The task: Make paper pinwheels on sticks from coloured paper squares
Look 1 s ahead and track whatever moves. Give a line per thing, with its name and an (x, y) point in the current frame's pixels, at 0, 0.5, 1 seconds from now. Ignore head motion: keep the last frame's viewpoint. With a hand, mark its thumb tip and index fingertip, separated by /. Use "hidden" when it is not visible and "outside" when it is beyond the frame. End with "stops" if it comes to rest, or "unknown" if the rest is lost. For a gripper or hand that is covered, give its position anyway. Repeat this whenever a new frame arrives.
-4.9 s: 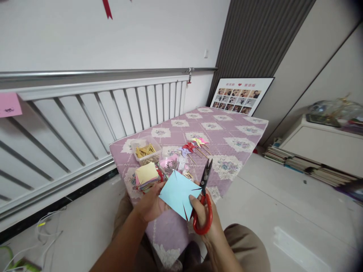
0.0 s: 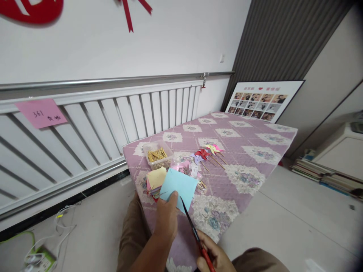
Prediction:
light blue paper square: (179, 189) (174, 197) (181, 201)
red-handled scissors: (199, 240) (226, 212) (220, 195)
left hand: (178, 190)/(177, 189) (172, 197)/(168, 190) (178, 199)/(177, 194)
right hand: (197, 259)/(188, 229) (225, 220)/(225, 208) (222, 201)/(221, 198)

